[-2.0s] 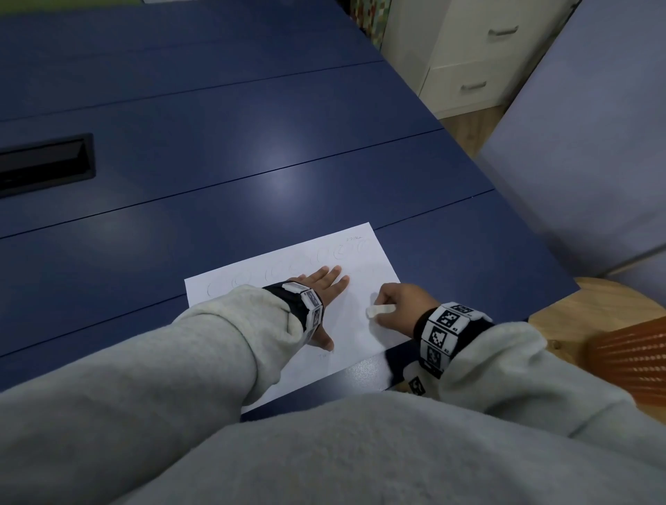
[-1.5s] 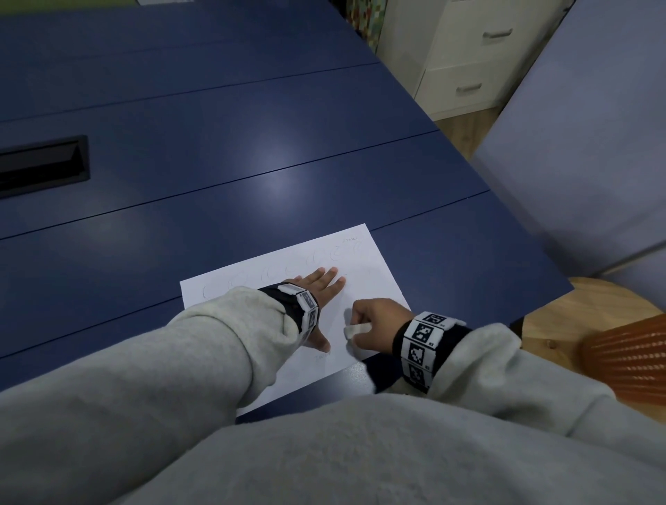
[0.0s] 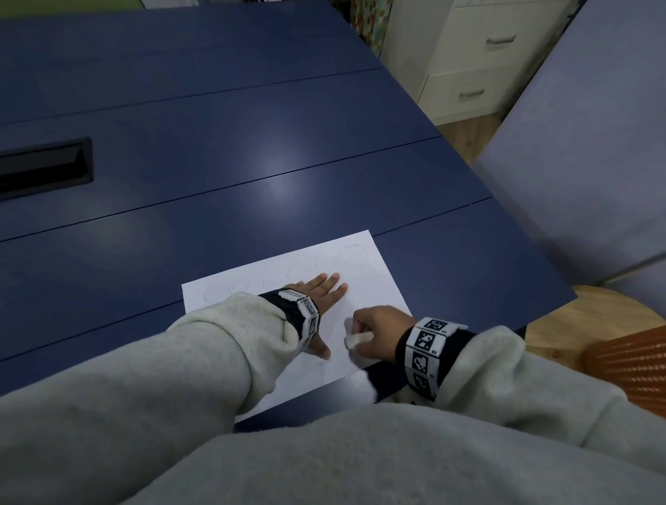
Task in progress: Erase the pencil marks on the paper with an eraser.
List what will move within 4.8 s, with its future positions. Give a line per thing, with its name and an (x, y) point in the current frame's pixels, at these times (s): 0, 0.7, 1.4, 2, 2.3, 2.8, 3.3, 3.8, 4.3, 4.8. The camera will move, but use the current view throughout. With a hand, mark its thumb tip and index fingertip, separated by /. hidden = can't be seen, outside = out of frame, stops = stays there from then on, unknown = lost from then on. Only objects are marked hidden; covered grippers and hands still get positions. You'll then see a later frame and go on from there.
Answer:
small white eraser: (359, 338) (394, 303) (362, 336) (362, 309) (362, 306) (355, 315) (361, 308) (350, 317) (352, 310) (350, 320)
left hand: (328, 354)/(343, 280) (306, 345)/(321, 275) (300, 357)/(314, 279) stops
right hand: (352, 344)/(357, 340) (394, 306)/(390, 301) (367, 337)/(361, 335) (360, 314)/(360, 310) (362, 309)/(360, 307) (353, 317)/(356, 316) (357, 314)/(361, 312) (351, 317)/(349, 316) (346, 313)/(350, 312) (348, 320)/(351, 319)

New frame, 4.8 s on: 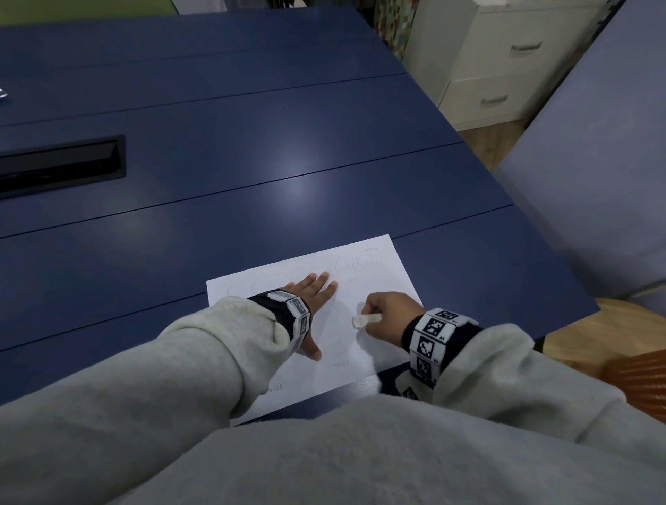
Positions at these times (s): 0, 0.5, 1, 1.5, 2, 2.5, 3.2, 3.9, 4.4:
small white eraser: (366, 320) (377, 313) (378, 329) (374, 308) (360, 315) (363, 311) (359, 310) (365, 329) (366, 332)
right hand: (364, 320)/(367, 319) (374, 318)/(376, 317) (381, 331)/(377, 330) (372, 312)/(372, 310) (355, 319)/(359, 315) (361, 316)/(362, 312) (357, 315)/(357, 311) (364, 332)/(363, 331) (363, 334)/(361, 332)

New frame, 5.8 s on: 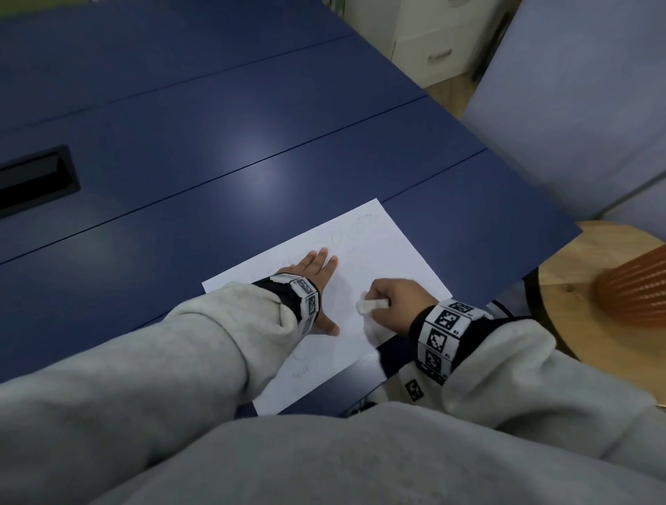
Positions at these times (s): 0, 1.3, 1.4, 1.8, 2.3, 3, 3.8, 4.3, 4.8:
small white eraser: (373, 305) (374, 319) (370, 326) (362, 340) (374, 321) (371, 327) (357, 333) (361, 335) (384, 316)
right hand: (374, 308)/(370, 308) (370, 322)/(367, 321) (368, 330)/(366, 330) (363, 338)/(359, 339) (374, 329)/(371, 324) (364, 328)/(371, 326) (353, 326)/(357, 328) (355, 329)/(361, 335) (386, 313)/(378, 317)

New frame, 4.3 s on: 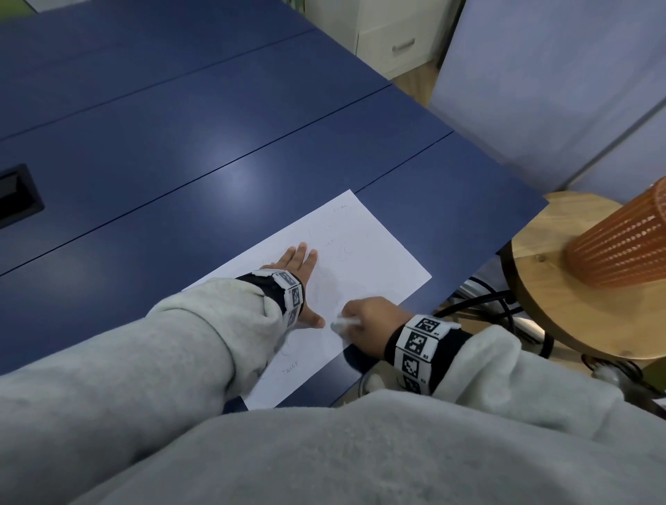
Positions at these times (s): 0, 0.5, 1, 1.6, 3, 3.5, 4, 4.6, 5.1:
small white eraser: (346, 324) (366, 303) (355, 320) (355, 319) (347, 313) (350, 294) (341, 295) (340, 311) (349, 292)
right hand: (339, 318)/(346, 324) (368, 300)/(361, 304) (352, 316)/(353, 322) (354, 315)/(353, 321) (355, 313)/(350, 318) (353, 291)/(345, 295) (343, 292)/(337, 289) (341, 311)/(340, 321) (355, 290)/(346, 295)

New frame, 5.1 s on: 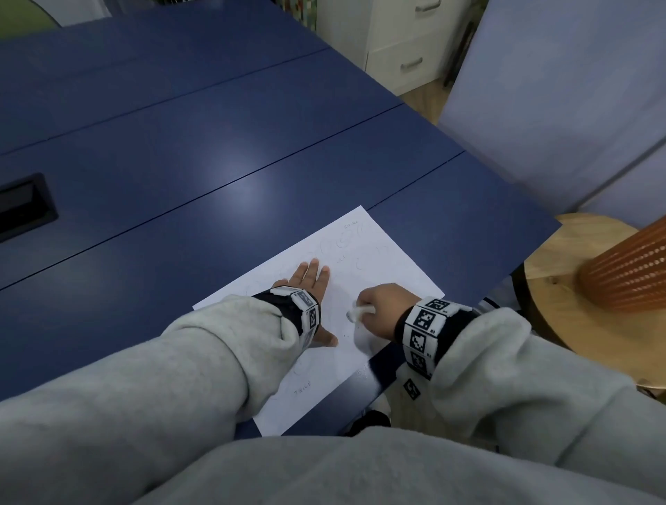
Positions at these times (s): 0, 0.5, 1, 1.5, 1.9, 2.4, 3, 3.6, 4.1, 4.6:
small white eraser: (361, 311) (355, 334) (358, 299) (378, 296) (390, 295) (373, 326) (379, 282) (372, 310) (378, 297) (393, 284)
right hand: (368, 310)/(358, 314) (353, 334)/(355, 341) (357, 298)/(356, 301) (383, 294)/(374, 299) (395, 294)/(385, 298) (382, 324)/(378, 331) (384, 279)/(377, 284) (377, 306)/(376, 317) (379, 294)/(374, 301) (394, 282)/(390, 284)

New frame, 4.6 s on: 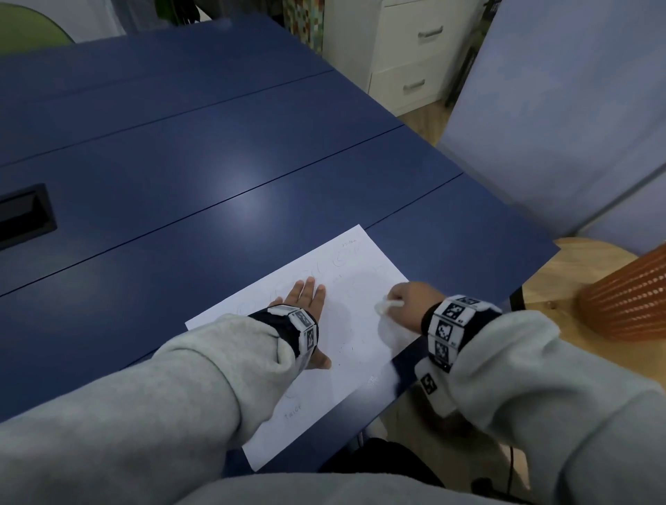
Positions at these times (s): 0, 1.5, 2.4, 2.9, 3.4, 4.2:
small white eraser: (389, 305) (399, 284) (407, 294) (405, 299) (397, 296) (395, 301)
left hand: (328, 361)/(319, 283) (347, 342)/(351, 267) (350, 341)/(350, 266) (347, 343)/(348, 266) (349, 342)/(349, 266) (351, 339)/(348, 264)
right hand: (389, 303)/(386, 305) (390, 287)/(399, 285) (402, 295)/(407, 297) (392, 304)/(404, 302) (386, 301)/(399, 298) (390, 305)/(398, 303)

